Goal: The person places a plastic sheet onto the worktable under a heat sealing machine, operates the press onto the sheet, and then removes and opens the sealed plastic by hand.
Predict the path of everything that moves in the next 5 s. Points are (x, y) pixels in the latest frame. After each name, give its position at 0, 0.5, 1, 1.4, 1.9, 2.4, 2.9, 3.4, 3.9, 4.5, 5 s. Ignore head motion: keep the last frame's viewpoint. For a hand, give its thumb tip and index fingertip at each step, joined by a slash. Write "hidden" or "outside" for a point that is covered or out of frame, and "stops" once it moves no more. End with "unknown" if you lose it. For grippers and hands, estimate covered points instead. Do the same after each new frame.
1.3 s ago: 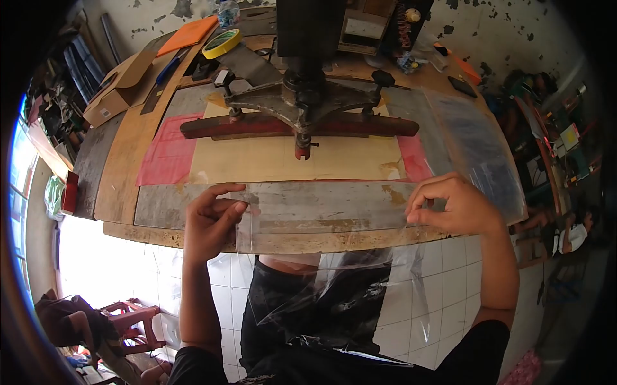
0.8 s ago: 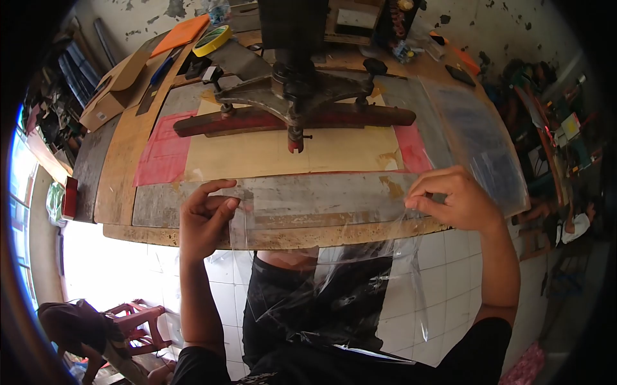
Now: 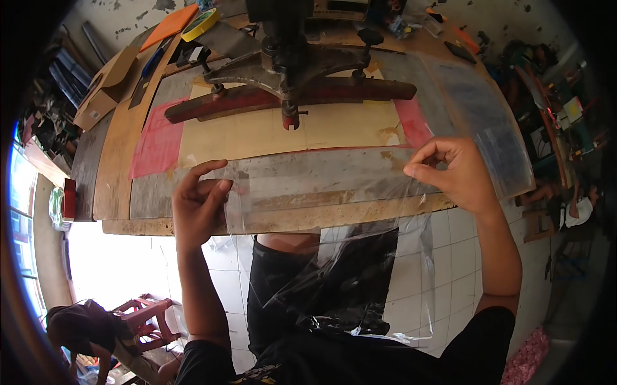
clear plastic sheet: (328, 248) (327, 249) (326, 250) (325, 250) (327, 251) (328, 249) (324, 239) (310, 221) (300, 189) stops
left hand: (227, 183)/(221, 163) (227, 183)/(221, 164) (227, 183)/(222, 164) (228, 183)/(223, 164) (229, 183)/(223, 165) (228, 183)/(222, 164) (230, 182)/(224, 163) (225, 149)/(220, 130) (226, 142)/(228, 135) (230, 145)/(230, 137) (274, 159)/(233, 140)
right hand: (408, 172)/(412, 168) (412, 167)/(413, 165) (407, 174)/(413, 170) (409, 175)/(416, 171) (416, 176)/(431, 166) (419, 172)/(429, 157) (415, 162)/(429, 155) (376, 128)/(380, 121) (377, 122)/(369, 113) (370, 123)/(366, 118) (364, 180)/(364, 120)

